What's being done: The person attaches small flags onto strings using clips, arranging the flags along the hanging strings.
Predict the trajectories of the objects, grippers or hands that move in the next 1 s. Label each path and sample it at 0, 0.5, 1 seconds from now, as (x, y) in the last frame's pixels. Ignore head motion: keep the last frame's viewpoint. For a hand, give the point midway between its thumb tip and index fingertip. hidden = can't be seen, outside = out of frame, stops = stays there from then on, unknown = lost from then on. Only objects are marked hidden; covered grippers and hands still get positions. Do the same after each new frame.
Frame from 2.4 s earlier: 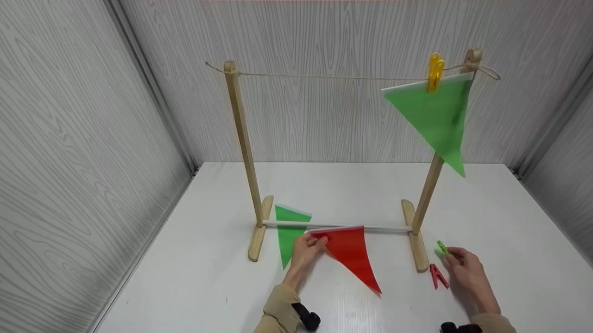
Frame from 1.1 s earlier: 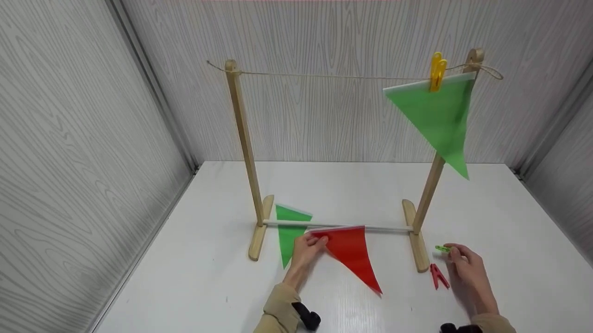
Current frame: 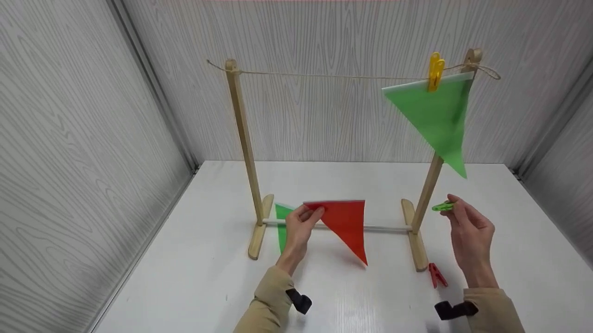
red triangular flag: (346, 222) (340, 191) (342, 170)
green plastic clip: (443, 207) (434, 194) (420, 161)
left hand: (319, 201) (310, 173) (310, 148)
right hand: (447, 196) (443, 187) (427, 151)

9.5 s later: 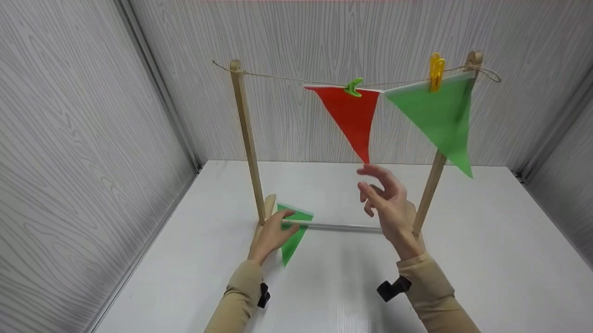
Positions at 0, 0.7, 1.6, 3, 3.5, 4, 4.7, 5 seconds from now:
green triangular flag: (294, 230) (293, 228) (325, 252) (334, 262) (333, 263) (325, 267) (329, 260) (324, 255)
left hand: (293, 214) (297, 236) (314, 246) (309, 235) (308, 239) (309, 239) (307, 229) (312, 235)
right hand: (357, 173) (341, 229) (339, 235) (338, 237) (338, 238) (341, 235) (344, 231) (343, 228)

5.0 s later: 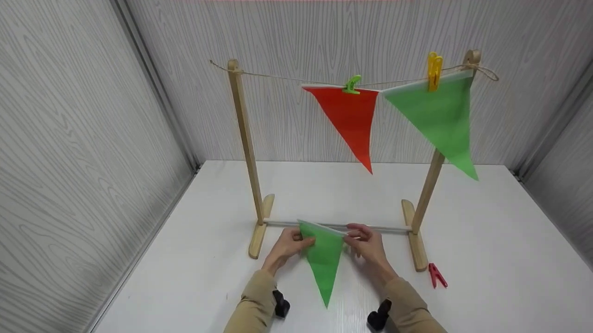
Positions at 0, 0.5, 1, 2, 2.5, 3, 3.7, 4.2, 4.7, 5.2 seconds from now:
green triangular flag: (323, 254) (321, 252) (320, 252) (320, 254) (316, 255) (318, 254) (316, 256) (314, 256) (312, 252) (310, 237)
red plastic clip: (436, 275) (436, 275) (436, 275) (436, 275) (435, 274) (435, 272) (436, 270) (435, 268) (437, 262) (435, 252)
left hand: (311, 234) (309, 234) (308, 232) (308, 232) (306, 231) (307, 231) (306, 232) (306, 231) (303, 224) (297, 211)
right hand: (342, 228) (349, 227) (372, 230) (432, 249) (431, 261) (428, 265) (431, 267) (431, 267) (435, 261) (430, 252)

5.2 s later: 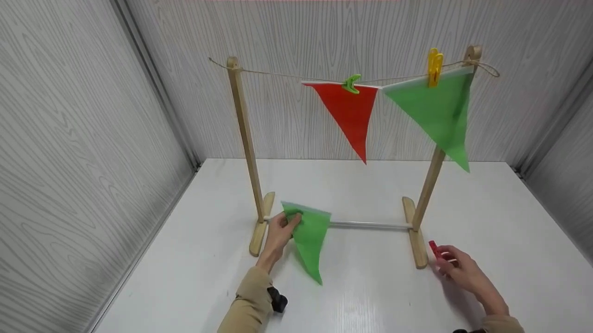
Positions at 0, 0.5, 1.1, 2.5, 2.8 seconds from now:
green triangular flag: (310, 235) (297, 214) (285, 196) (280, 146) (279, 135)
red plastic clip: (435, 250) (429, 235) (404, 216) (340, 136) (320, 105)
left hand: (297, 209) (287, 190) (272, 169) (260, 121) (259, 109)
right hand: (430, 249) (427, 232) (408, 213) (349, 125) (328, 92)

